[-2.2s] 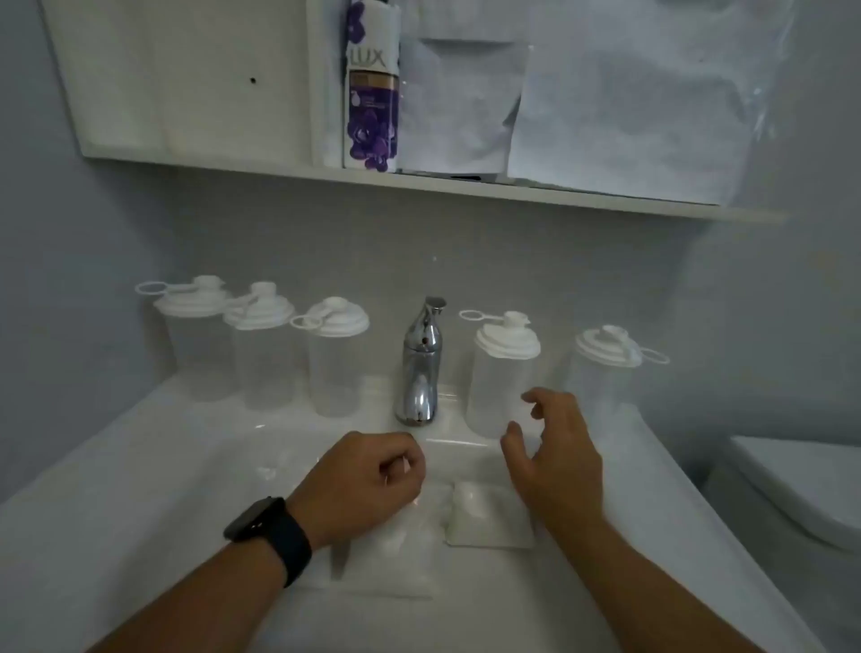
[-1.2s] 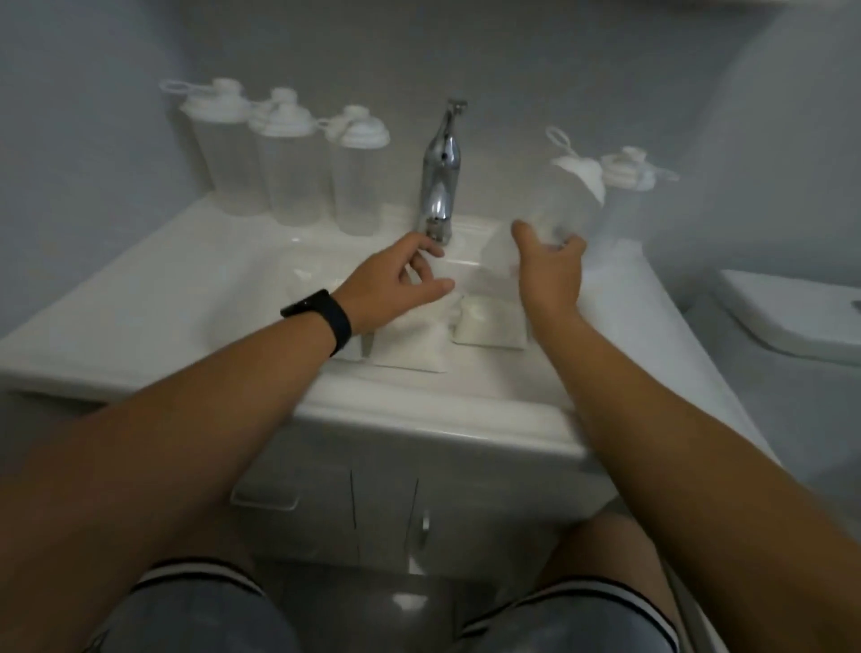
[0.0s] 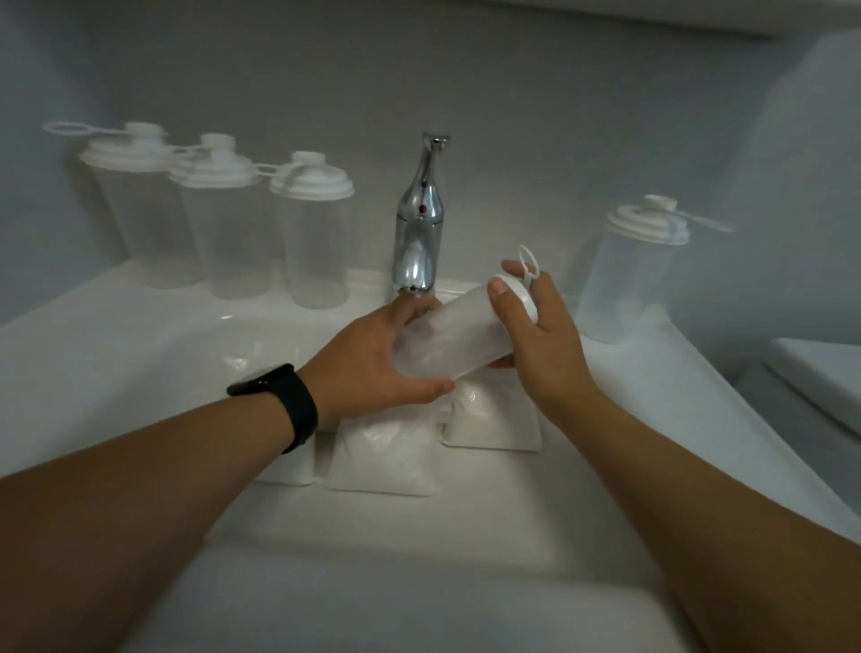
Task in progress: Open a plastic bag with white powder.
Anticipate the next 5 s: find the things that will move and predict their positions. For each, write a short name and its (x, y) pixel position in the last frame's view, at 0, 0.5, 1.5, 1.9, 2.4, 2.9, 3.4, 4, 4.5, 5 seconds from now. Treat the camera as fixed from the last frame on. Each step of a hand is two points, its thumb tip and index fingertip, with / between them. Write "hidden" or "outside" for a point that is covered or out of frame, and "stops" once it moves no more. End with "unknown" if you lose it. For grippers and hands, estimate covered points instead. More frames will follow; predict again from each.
transparent plastic cup: (452, 335) (451, 336) (448, 347) (444, 349) (436, 374) (451, 358) (464, 405) (486, 434) (502, 439) (495, 438)
white cup lid with loop: (518, 295) (514, 295) (502, 286) (500, 288) (503, 282) (548, 271) (532, 298) (518, 300) (503, 289) (503, 289)
left hand: (453, 384)/(445, 308) (455, 382)/(442, 303) (435, 404)/(444, 324) (432, 404)/(447, 332) (426, 415)/(467, 379) (448, 395)/(475, 348) (472, 462)/(473, 368) (486, 497)/(483, 403) (493, 511)/(491, 402) (486, 498)/(477, 392)
right hand: (500, 282)/(504, 261) (488, 284)/(492, 282) (490, 273)/(483, 298) (487, 270)/(485, 304) (496, 274)/(498, 315) (533, 256)/(513, 271) (549, 293)/(535, 314) (543, 320)/(563, 296) (512, 313)/(543, 285) (458, 350)/(455, 364)

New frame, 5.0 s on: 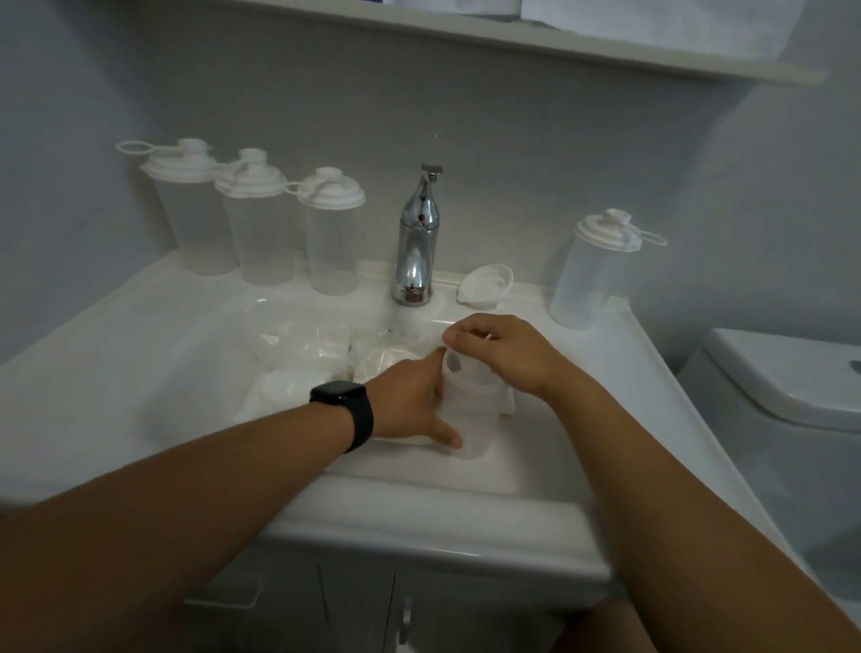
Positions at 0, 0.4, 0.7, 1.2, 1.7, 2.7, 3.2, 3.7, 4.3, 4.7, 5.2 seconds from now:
transparent plastic cup: (472, 401) (469, 407) (460, 415) (464, 419) (461, 418) (449, 394) (433, 419) stops
plastic bag of white powder: (386, 354) (386, 354) (387, 400) (391, 401) (391, 404) (359, 374) (382, 388) (359, 405) (355, 405) (350, 414) (343, 408)
left hand: (464, 445)/(462, 366) (382, 371)/(388, 349) (396, 365)/(381, 375) (407, 369)/(397, 366) (405, 357)/(388, 379) (378, 310)/(382, 319) (393, 328)/(398, 344) (393, 326)/(395, 353) (396, 351)/(381, 363) (385, 367)/(360, 368) (368, 358)/(337, 364)
right hand: (446, 334)/(444, 344) (463, 338)/(452, 350) (455, 342)/(445, 357) (451, 351)/(444, 365) (449, 350)/(441, 365) (451, 321)/(442, 342) (425, 308)/(429, 325) (340, 345)/(377, 368) (380, 350)/(399, 374) (374, 355)/(387, 375) (374, 354)/(399, 382)

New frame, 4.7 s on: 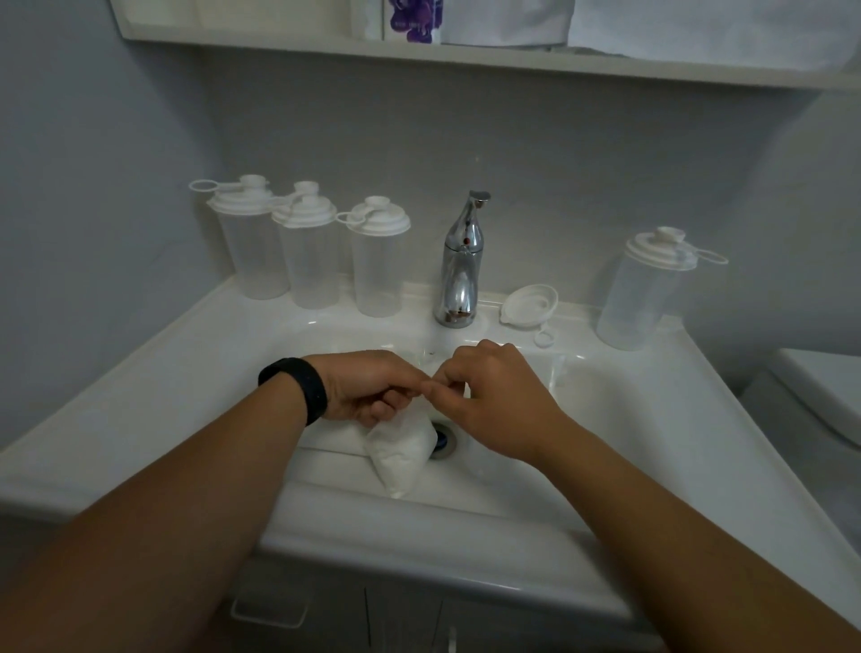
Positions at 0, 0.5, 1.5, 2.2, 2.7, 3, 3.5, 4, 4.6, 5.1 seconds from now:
plastic bag of white powder: (402, 440) (398, 434) (412, 438) (422, 439) (422, 434) (424, 410) (433, 418) (478, 415) (444, 257) (447, 239)
left hand: (431, 390)/(407, 392) (415, 382)/(386, 388) (444, 371)/(423, 384) (448, 360)/(440, 387) (434, 382)/(427, 394) (401, 357)/(381, 366) (399, 459)/(424, 441) (448, 490)/(480, 445) (465, 340)/(463, 320) (461, 304)/(456, 287)
right hand: (423, 380)/(435, 399) (424, 379)/(447, 407) (419, 382)/(433, 405) (423, 382)/(430, 400) (442, 388)/(447, 408) (462, 361)/(473, 383) (464, 356)/(461, 375) (508, 321)/(500, 343) (553, 274)/(500, 295) (513, 286)/(473, 276)

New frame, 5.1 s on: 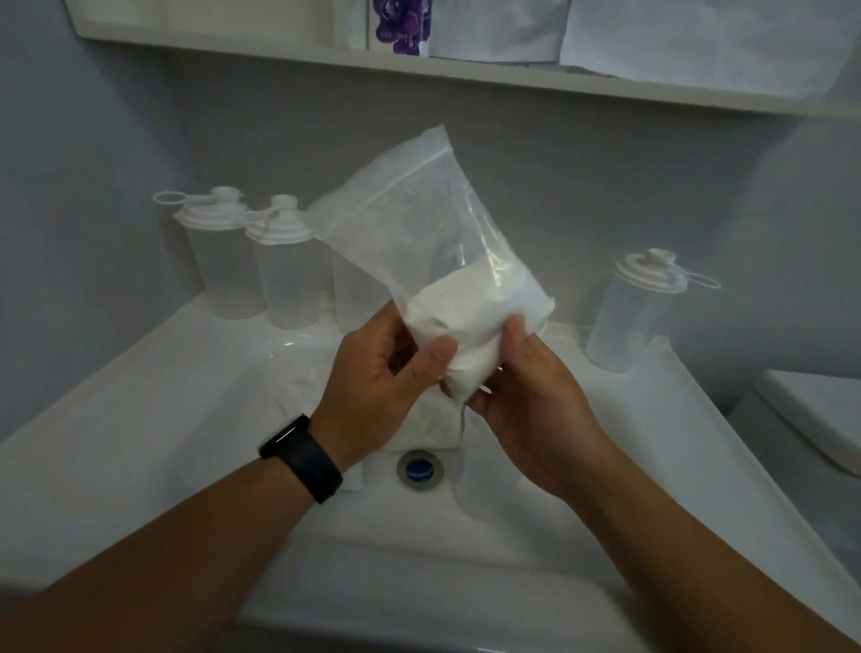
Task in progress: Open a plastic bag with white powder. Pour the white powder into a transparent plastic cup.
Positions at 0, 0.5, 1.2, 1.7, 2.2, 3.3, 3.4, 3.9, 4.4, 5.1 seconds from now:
transparent plastic cup: (487, 467) (487, 467) (432, 470) (430, 472) (446, 468) (436, 462) (435, 463) (425, 464) (432, 472) (429, 478)
plastic bag of white powder: (437, 263) (550, 275) (547, 350) (532, 374) (532, 373) (531, 377) (526, 380) (523, 383) (526, 384) (525, 390)
left hand: (454, 334)/(448, 313) (461, 476)/(456, 428) (443, 481)/(435, 412) (452, 478)/(456, 406) (464, 480)/(468, 396) (455, 471)/(469, 403) (452, 476)/(467, 404) (441, 478)/(463, 410) (450, 482)/(470, 413) (454, 495)/(470, 427)
right hand: (509, 313)/(464, 300) (619, 287)/(557, 292) (596, 335)/(567, 338) (573, 357)/(549, 350) (574, 357)/(551, 353) (568, 364)/(547, 344) (563, 364)/(543, 348) (558, 367)/(539, 353) stops

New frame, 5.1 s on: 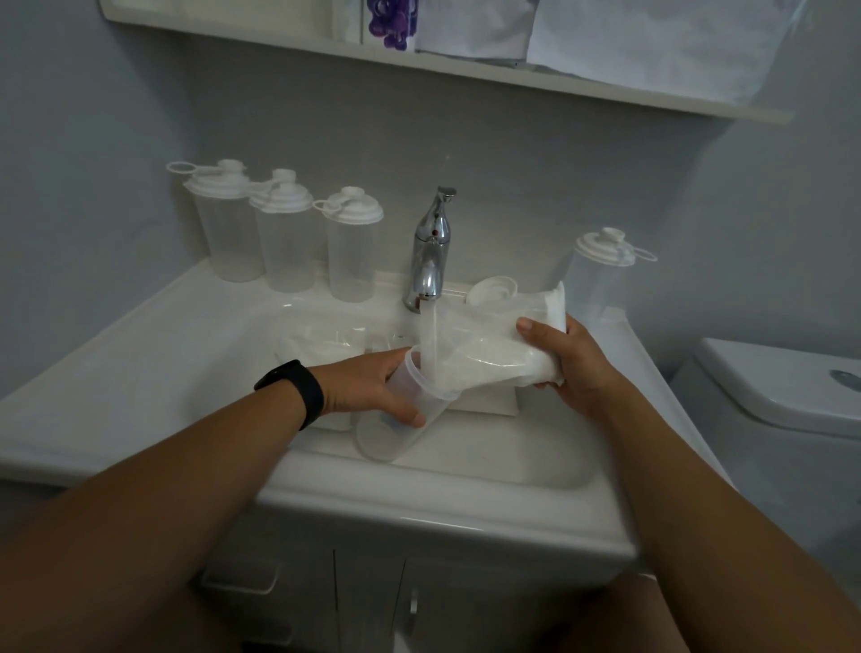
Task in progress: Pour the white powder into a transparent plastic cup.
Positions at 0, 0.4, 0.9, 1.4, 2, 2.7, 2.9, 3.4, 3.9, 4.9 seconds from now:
transparent plastic cup: (405, 405) (405, 407) (408, 407) (418, 408) (426, 398) (424, 400) (424, 400) (424, 400) (424, 396) (418, 395)
left hand: (426, 424)/(443, 374) (421, 422)/(442, 376) (424, 422)/(442, 372) (435, 429)/(443, 364) (440, 423)/(438, 362) (439, 309)/(442, 318) (432, 316)/(435, 316) (432, 310)/(436, 305) (433, 415)/(442, 351) (420, 419)/(443, 368)

